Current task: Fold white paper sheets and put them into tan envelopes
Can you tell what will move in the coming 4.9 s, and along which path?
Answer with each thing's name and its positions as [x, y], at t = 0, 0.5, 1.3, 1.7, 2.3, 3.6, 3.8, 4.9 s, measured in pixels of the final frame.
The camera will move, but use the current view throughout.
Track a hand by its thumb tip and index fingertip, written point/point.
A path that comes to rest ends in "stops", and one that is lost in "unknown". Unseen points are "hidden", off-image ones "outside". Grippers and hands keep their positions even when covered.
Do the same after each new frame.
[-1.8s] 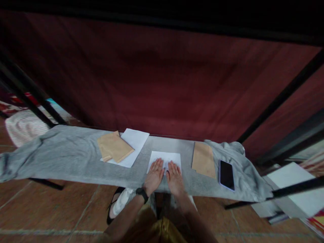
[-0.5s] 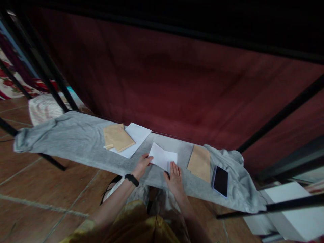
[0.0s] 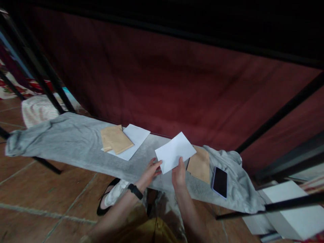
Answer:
folded white paper sheet: [175, 153] [162, 163] stops
left hand: [160, 161]/[158, 157] [148, 163]/[151, 153] [157, 164]/[157, 156] [156, 164]/[156, 156] [161, 162]/[162, 155] [152, 162]/[150, 154] [150, 163]/[148, 155] [157, 171]/[157, 162]
right hand: [182, 159]/[176, 152] [165, 174]/[159, 176] [169, 166]/[172, 160] [161, 162]/[162, 156] [165, 162]/[167, 155] [168, 164]/[172, 157] [170, 166]/[174, 159] [168, 178]/[170, 169]

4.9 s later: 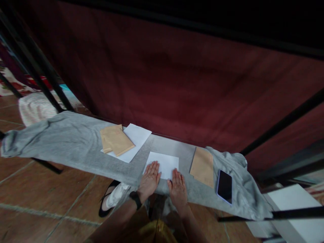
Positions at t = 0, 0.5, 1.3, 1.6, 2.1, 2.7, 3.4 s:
left hand: [159, 174]/[159, 165] [162, 169]/[164, 162] [156, 163]/[155, 155] [151, 166]/[150, 157] [164, 177]/[163, 167] [167, 173]/[167, 164] [157, 163]/[157, 156]
right hand: [170, 181]/[172, 172] [167, 172]/[167, 165] [168, 164]/[173, 158] [172, 169]/[177, 161] [163, 181]/[163, 172] [168, 184]/[168, 175] [164, 163]/[166, 157]

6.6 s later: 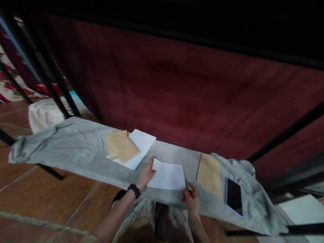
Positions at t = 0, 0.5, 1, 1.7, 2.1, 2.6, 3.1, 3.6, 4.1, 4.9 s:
folded white paper sheet: [167, 175] [166, 175] [166, 175] [166, 175] [167, 176] [168, 163] [165, 173] stops
left hand: [154, 172]/[153, 158] [165, 177]/[168, 168] [160, 173]/[159, 164] [166, 185]/[165, 172] [170, 201]/[168, 177] [161, 164]/[164, 163] [151, 178]/[147, 167] [159, 180]/[160, 170] [162, 174]/[161, 165] [160, 172]/[160, 163]
right hand: [185, 188]/[188, 185] [169, 174]/[167, 169] [171, 174]/[173, 167] [182, 178]/[183, 173] [178, 177]/[178, 178] [184, 169]/[185, 167] [182, 178]/[180, 174] [177, 175]/[177, 169] [170, 174]/[172, 167] [173, 174]/[175, 167]

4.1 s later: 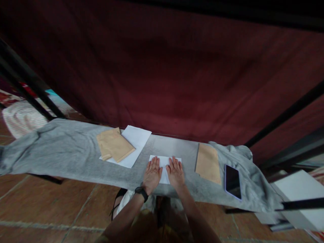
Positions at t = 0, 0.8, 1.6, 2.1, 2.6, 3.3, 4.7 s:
left hand: [160, 169]/[158, 160] [158, 167]/[157, 158] [152, 170]/[150, 161] [164, 179]/[165, 169] [173, 172]/[172, 163] [161, 171]/[162, 162] [151, 176]/[148, 175]
right hand: [169, 167]/[170, 160] [171, 167]/[173, 160] [177, 174]/[181, 166] [171, 181]/[172, 171] [176, 183]/[177, 173] [165, 168]/[165, 160] [165, 189]/[165, 176]

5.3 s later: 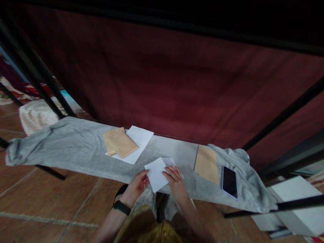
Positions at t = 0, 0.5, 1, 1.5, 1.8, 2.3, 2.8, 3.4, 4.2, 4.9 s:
folded white paper sheet: [160, 173] [170, 160] [168, 155] [167, 166] [168, 164] [168, 165] [166, 164] [168, 164] [169, 166] [174, 161]
left hand: [150, 172]/[149, 172] [155, 162]/[154, 159] [158, 154]/[159, 146] [153, 176]/[157, 170] [158, 171]/[158, 166] [155, 167]/[156, 159] [173, 171]/[171, 163] [167, 170]/[168, 161] [166, 162]/[169, 158] [167, 158]/[169, 160]
right hand: [170, 179]/[162, 174] [177, 162]/[173, 161] [179, 166]/[174, 161] [180, 182]/[174, 175] [177, 171]/[176, 170] [177, 169]/[179, 163] [177, 170]/[179, 164] [169, 171]/[171, 163] [175, 173]/[177, 165] [190, 169]/[186, 164]

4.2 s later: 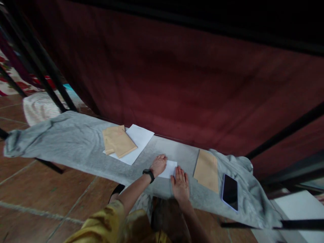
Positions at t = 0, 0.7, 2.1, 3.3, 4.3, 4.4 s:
folded white paper sheet: [168, 169] [173, 164] [166, 173] [167, 168] stops
left hand: [165, 165]/[168, 161] [165, 161]/[168, 163] [158, 172]/[157, 162] [173, 182]/[173, 172] [171, 187]/[173, 176] [171, 187]/[173, 177]
right hand: [173, 177]/[176, 169] [189, 174]/[186, 168] [172, 187]/[174, 176] [176, 178]/[175, 179] [176, 181]/[176, 183] [176, 182]/[176, 185]

